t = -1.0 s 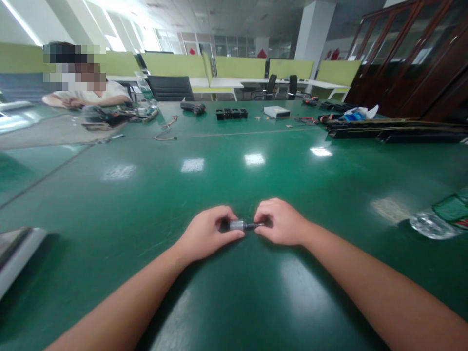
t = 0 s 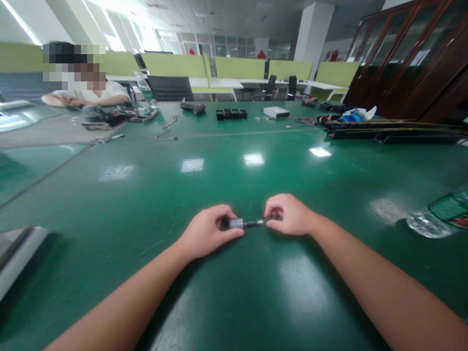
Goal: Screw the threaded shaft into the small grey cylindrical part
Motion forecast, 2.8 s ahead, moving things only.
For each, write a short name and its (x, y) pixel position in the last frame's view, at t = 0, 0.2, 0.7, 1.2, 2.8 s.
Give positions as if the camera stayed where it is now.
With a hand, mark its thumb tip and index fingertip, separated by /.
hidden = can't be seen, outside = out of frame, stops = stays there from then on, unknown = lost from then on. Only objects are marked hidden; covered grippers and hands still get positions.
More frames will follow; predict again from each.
right hand: (270, 224)/(269, 222) (266, 226)/(267, 224) (258, 233)/(245, 214) (261, 229)/(244, 214) (253, 228)/(250, 226)

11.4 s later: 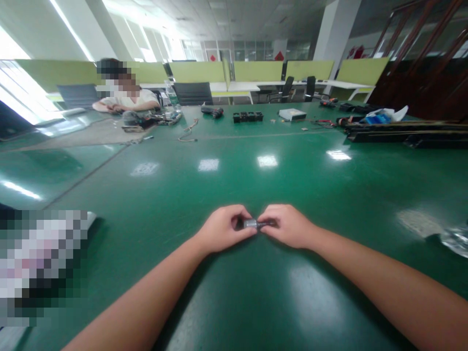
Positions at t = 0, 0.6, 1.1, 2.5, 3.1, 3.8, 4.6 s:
right hand: (262, 229)/(258, 226) (262, 231)/(259, 229) (264, 232)/(260, 229) (269, 230)/(269, 228) (273, 229)/(272, 228) (280, 227)/(281, 226) (272, 233)/(259, 209)

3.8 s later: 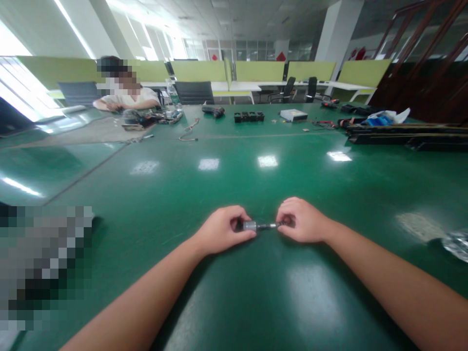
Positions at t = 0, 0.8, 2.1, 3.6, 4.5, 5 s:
right hand: (281, 229)/(281, 228) (272, 234)/(259, 210) (263, 234)/(259, 229) (269, 232)/(264, 230) (272, 233)/(270, 231) (275, 231)/(275, 230)

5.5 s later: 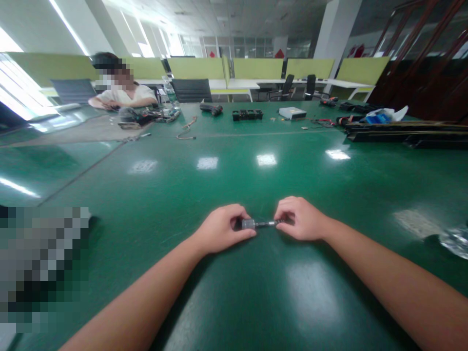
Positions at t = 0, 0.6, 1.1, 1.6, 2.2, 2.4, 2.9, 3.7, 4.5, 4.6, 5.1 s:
right hand: (279, 225)/(280, 224) (271, 230)/(260, 225) (270, 233)/(257, 215) (268, 227)/(267, 226) (262, 232)/(259, 226) (261, 232)/(256, 227) (262, 232)/(257, 228) (264, 232)/(260, 228) (267, 231)/(266, 228) (268, 231)/(268, 228) (280, 226)/(280, 224)

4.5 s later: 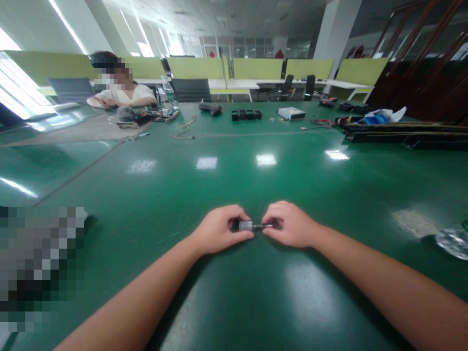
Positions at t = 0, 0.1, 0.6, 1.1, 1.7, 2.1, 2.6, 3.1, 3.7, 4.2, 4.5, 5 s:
left hand: (252, 235)/(248, 226) (252, 235)/(247, 226) (252, 235)/(247, 226) (252, 235)/(247, 226) (252, 237)/(249, 224) (251, 234)/(247, 227) (245, 233)/(240, 224) (250, 235)/(236, 231) (250, 239)/(246, 227) stops
right hand: (265, 232)/(264, 229) (266, 231)/(266, 228) (278, 226)/(278, 225) (268, 232)/(257, 213) (266, 230)/(267, 227) (266, 229)/(268, 225) (264, 231)/(268, 226) (265, 230)/(268, 227) (261, 233)/(257, 226) (259, 233)/(253, 228) stops

